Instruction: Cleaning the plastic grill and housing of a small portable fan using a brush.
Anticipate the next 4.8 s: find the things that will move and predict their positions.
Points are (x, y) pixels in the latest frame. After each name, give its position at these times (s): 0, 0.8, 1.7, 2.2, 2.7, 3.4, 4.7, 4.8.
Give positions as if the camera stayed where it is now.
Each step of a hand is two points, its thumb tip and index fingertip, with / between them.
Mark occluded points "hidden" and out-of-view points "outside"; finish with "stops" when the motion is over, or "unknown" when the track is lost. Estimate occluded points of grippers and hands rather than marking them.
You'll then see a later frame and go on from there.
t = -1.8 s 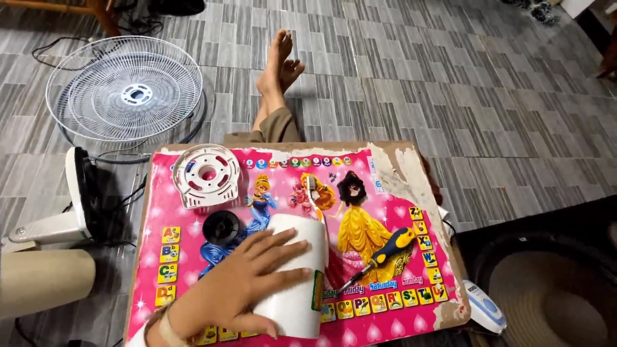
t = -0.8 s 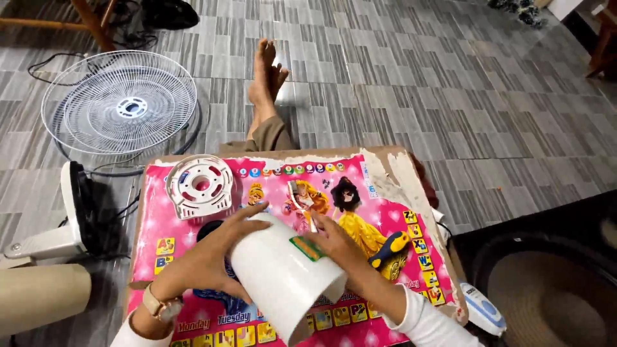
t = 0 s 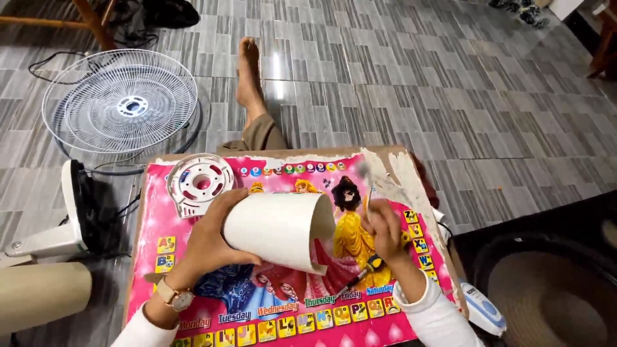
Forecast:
white plastic fan motor housing: (280, 231) (281, 235) (316, 254) (290, 245) (276, 232) (281, 237) (280, 223) (281, 223)
orange and white toothbrush: (367, 204) (355, 222) (356, 244) (356, 259) (334, 260) (348, 255) (323, 260) (331, 247)
left hand: (264, 267)/(248, 195) (265, 263)/(246, 195) (270, 267)/(274, 213) (231, 222)/(258, 215) (217, 217)/(240, 207) (222, 217)/(248, 216) (251, 235)/(269, 229) (254, 235)/(270, 228)
right hand: (375, 210)/(366, 213) (353, 224)/(353, 215) (361, 235)/(355, 225) (362, 260)/(372, 258) (340, 258)/(351, 260) (339, 252)/(351, 255) (316, 259)/(319, 255) (324, 246)/(329, 244)

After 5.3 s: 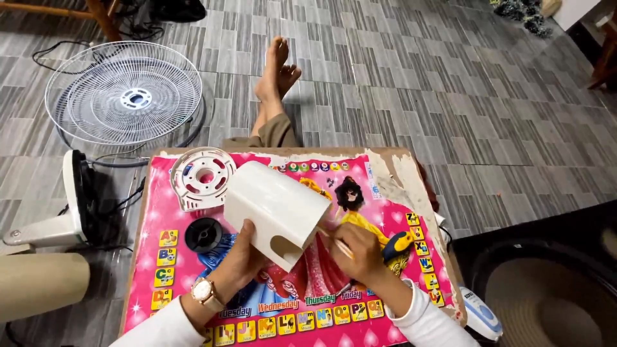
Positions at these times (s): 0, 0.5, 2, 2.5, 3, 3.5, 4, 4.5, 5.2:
white plastic fan motor housing: (277, 212) (272, 211) (264, 216) (272, 223) (285, 223) stops
orange and white toothbrush: (334, 242) (333, 241) (326, 259) (342, 271) (346, 283) (307, 281) (301, 271) stops
left hand: (246, 222)/(264, 217) (237, 218)/(259, 215) (215, 216)/(251, 211) (227, 224)/(253, 219) (244, 217)/(261, 217) stops
right hand: (326, 243)/(333, 244) (330, 247)/(333, 245) (352, 265)/(349, 265) (354, 282)/(353, 282) (355, 307)/(355, 306) (308, 288)/(313, 289) (295, 267)/(299, 264) (294, 264)/(297, 256) (297, 256)/(302, 268)

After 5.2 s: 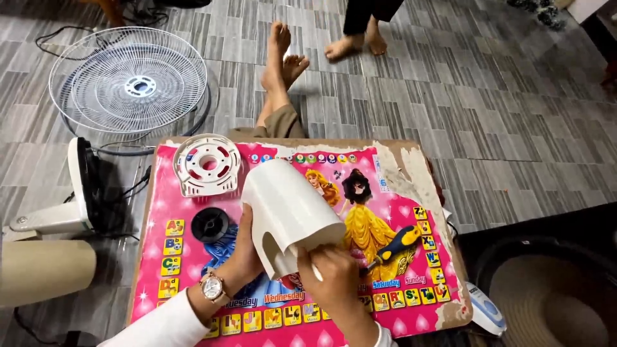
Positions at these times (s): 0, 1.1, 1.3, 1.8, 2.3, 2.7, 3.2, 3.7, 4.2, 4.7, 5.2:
orange and white toothbrush: (308, 263) (323, 264) (314, 269) (320, 282) (341, 302) (337, 299) (323, 286) (322, 279) (324, 288) (335, 286) (316, 303)
right hand: (302, 249)/(307, 261) (318, 258)/(320, 268) (314, 269)/(321, 281) (329, 294)/(338, 302) (357, 314)/(364, 323) (354, 312)/(360, 322) (340, 303)/(347, 313) (333, 291)/(342, 301) (334, 300)/(345, 314) (341, 297)/(349, 312) (340, 315)/(344, 325)

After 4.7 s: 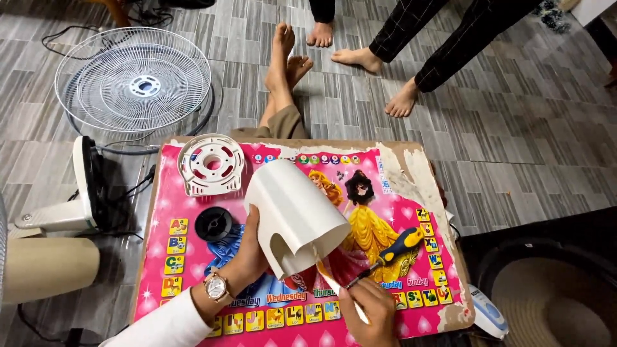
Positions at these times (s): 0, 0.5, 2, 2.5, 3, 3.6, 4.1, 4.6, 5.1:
orange and white toothbrush: (337, 287) (318, 303) (308, 300) (301, 316) (304, 313) (313, 286) (313, 272) (307, 276) (311, 272)
left hand: (252, 207)/(269, 207) (237, 205)/(263, 206) (245, 207)/(272, 208) (243, 207)/(270, 208) (245, 206)/(265, 208) (247, 208)/(271, 210) (247, 208)/(270, 210) (251, 208)/(270, 209) (254, 209)/(274, 209)
right hand: (343, 298)/(351, 313) (342, 315)/(346, 326) (326, 313)/(316, 312) (319, 333)/(334, 341) (323, 326)/(329, 335) (317, 295)/(310, 288) (307, 272)/(303, 262) (301, 272)/(297, 258) (304, 266)/(302, 257)

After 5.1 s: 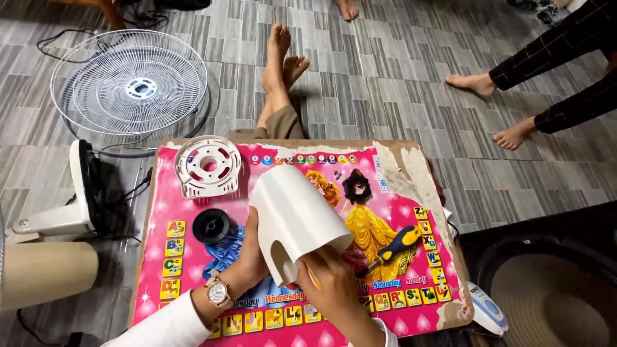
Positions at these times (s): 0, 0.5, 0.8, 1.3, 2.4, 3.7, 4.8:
orange and white toothbrush: (309, 272) (316, 273) (325, 272) (340, 268) (342, 278) (346, 302) (349, 296)
left hand: (252, 210)/(272, 210) (251, 209)/(270, 210) (253, 209)/(274, 212) (253, 208)/(271, 213) (250, 209)/(265, 211) (246, 209)/(267, 212) (253, 223)/(286, 220)
right hand: (303, 266)/(301, 256) (307, 265)/(306, 257) (315, 262)/(317, 251) (332, 258)/(332, 243) (340, 285)/(338, 275) (361, 317)/(358, 316) (351, 310)/(347, 294)

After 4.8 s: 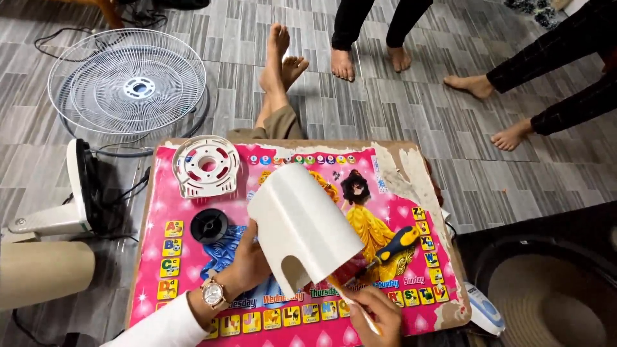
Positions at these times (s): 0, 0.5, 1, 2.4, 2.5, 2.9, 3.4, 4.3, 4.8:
white plastic fan motor housing: (304, 227) (291, 230) (321, 265) stops
orange and white toothbrush: (347, 297) (409, 311) hidden (403, 207) (426, 202) (419, 209) (435, 202) (418, 214) (421, 222)
left hand: (251, 224)/(285, 221) (286, 283)/(264, 201) (305, 311)/(295, 224) (307, 302)/(294, 222) (307, 303)/(294, 222) (308, 303)/(295, 221) stops
right hand: (350, 310)/(346, 295) (423, 310)/(444, 312) (440, 335)/(431, 326) (413, 187)/(412, 193) (435, 181)/(436, 195) (426, 189)/(423, 197) (443, 182)/(442, 193) (425, 197)/(425, 209) (429, 203)/(428, 215)

